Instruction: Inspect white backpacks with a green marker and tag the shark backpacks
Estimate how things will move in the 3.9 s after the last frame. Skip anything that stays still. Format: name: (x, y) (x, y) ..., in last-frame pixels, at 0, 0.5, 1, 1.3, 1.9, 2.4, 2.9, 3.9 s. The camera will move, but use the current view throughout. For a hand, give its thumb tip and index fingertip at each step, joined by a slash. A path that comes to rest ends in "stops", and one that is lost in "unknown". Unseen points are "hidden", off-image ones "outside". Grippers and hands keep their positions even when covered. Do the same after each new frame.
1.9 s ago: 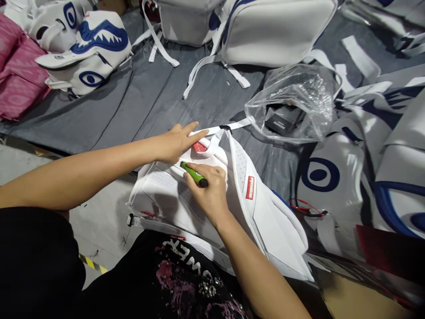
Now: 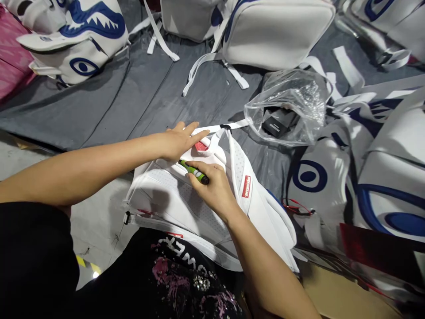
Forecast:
white backpack: (207, 198) (206, 199) (206, 199) (206, 199) (194, 202) (193, 191) (193, 196) (191, 208)
green marker: (195, 172) (194, 171) (191, 171) (195, 172) (195, 169) hidden hidden (237, 177)
left hand: (175, 157)/(208, 132) (177, 156)/(209, 131) (176, 155)/(211, 129) (176, 154)/(209, 132) (174, 151)/(206, 132) (171, 150)/(204, 133) (173, 150)/(204, 133) (162, 173)/(159, 145)
right hand: (189, 175)/(184, 165) (188, 173)/(179, 164) (188, 173)/(180, 165) (189, 173)/(180, 164) (194, 171)/(187, 167) (268, 129)/(276, 124) unknown

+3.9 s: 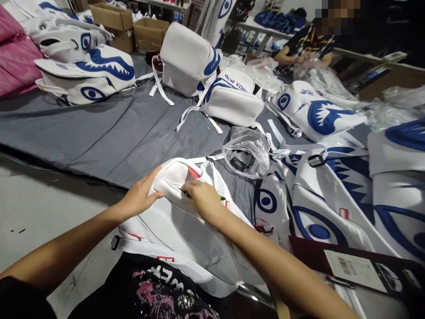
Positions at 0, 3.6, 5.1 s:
white backpack: (186, 226) (136, 204) hidden
green marker: (222, 198) hidden (222, 215)
left hand: (162, 192)/(160, 167) (218, 229)/(228, 195) unknown
right hand: (189, 192)/(183, 193) (230, 216)/(231, 222) (228, 215)/(217, 209)

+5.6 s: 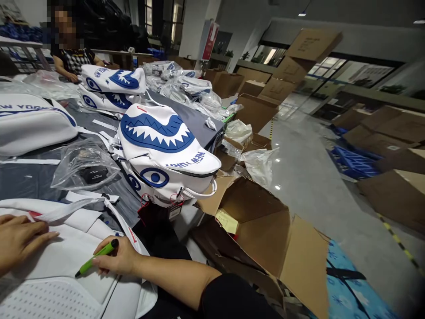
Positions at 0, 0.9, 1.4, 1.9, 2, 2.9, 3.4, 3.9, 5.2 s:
white backpack: hidden (29, 308) (5, 315) (4, 313) (4, 316) outside outside outside outside
green marker: (97, 258) (97, 238) (86, 225) (73, 223) (74, 221) (69, 223) (61, 218) (70, 220) (110, 257)
right hand: (91, 266)/(94, 257) (83, 246)/(90, 241) (65, 236)/(77, 236) (54, 240)/(72, 239) (55, 240)/(72, 239) (51, 242)/(65, 240) (55, 237)/(67, 235) (55, 238)/(68, 237) (75, 294)/(73, 281)

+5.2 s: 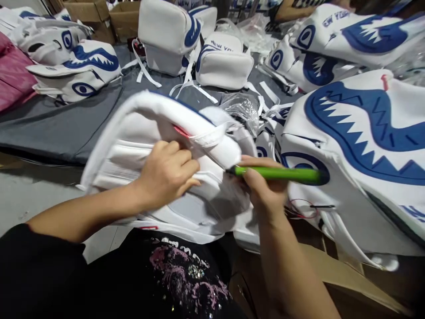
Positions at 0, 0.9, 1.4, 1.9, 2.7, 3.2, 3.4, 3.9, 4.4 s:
white backpack: (171, 168) (183, 183) (184, 180) (178, 176) (179, 173) stops
green marker: (279, 174) (185, 172) (197, 165) (197, 161) (189, 166) (191, 164) (189, 164) (195, 159) (199, 148)
left hand: (196, 178)/(187, 170) (179, 152)/(194, 128) (180, 153)/(195, 132) (184, 154)/(206, 141) (182, 152)/(202, 133) (182, 151)/(200, 134) (181, 151)/(197, 132) (183, 150)/(192, 129) (180, 149)/(190, 132)
right hand: (239, 170)/(234, 164) (183, 171)/(177, 163) (187, 165)/(192, 153) (188, 159)/(187, 156) (187, 159)/(186, 160) (196, 156)/(182, 155) (195, 158)/(183, 158) (195, 155)/(194, 148) (188, 149)/(187, 148)

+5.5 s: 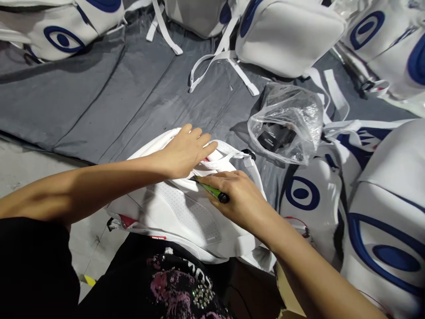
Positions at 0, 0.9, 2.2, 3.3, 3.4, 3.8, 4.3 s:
white backpack: (189, 199) (185, 205) (203, 181) (179, 204) (181, 208) (185, 191) (189, 178)
green marker: (212, 190) (210, 188) hidden (208, 186) (207, 188) (202, 185) (197, 178)
left hand: (194, 163)/(214, 144) (194, 164)/(211, 148) (190, 167)/(209, 146) (169, 175)/(206, 129) (168, 175)/(204, 130) (165, 168)/(196, 130) (161, 164)/(196, 127)

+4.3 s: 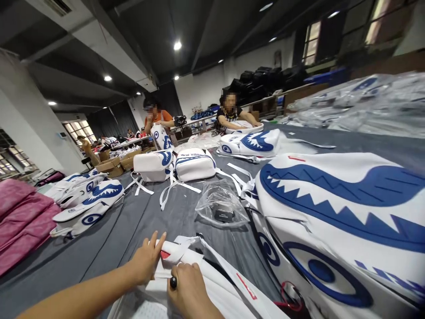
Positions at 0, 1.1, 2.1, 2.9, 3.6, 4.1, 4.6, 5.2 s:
white backpack: (176, 291) (176, 314) outside (181, 317) (180, 303) (181, 300) (172, 317) outside
green marker: (173, 282) (179, 283) (166, 284) (159, 285) (161, 282) (165, 281) (166, 282) (172, 286)
left hand: (148, 283)/(165, 235) (145, 279)/(167, 237) (148, 274)/(154, 236) (149, 274)/(155, 235) (149, 272)/(156, 236) (149, 267)/(157, 238) (151, 269)/(158, 238) (151, 276)/(158, 234)
right hand: (172, 281)/(172, 282) (176, 277)/(176, 287) (159, 287)/(155, 288) (154, 285)/(155, 291) (157, 281)/(157, 283) (159, 281)/(160, 283) (164, 279)/(159, 277) (165, 290)/(161, 283)

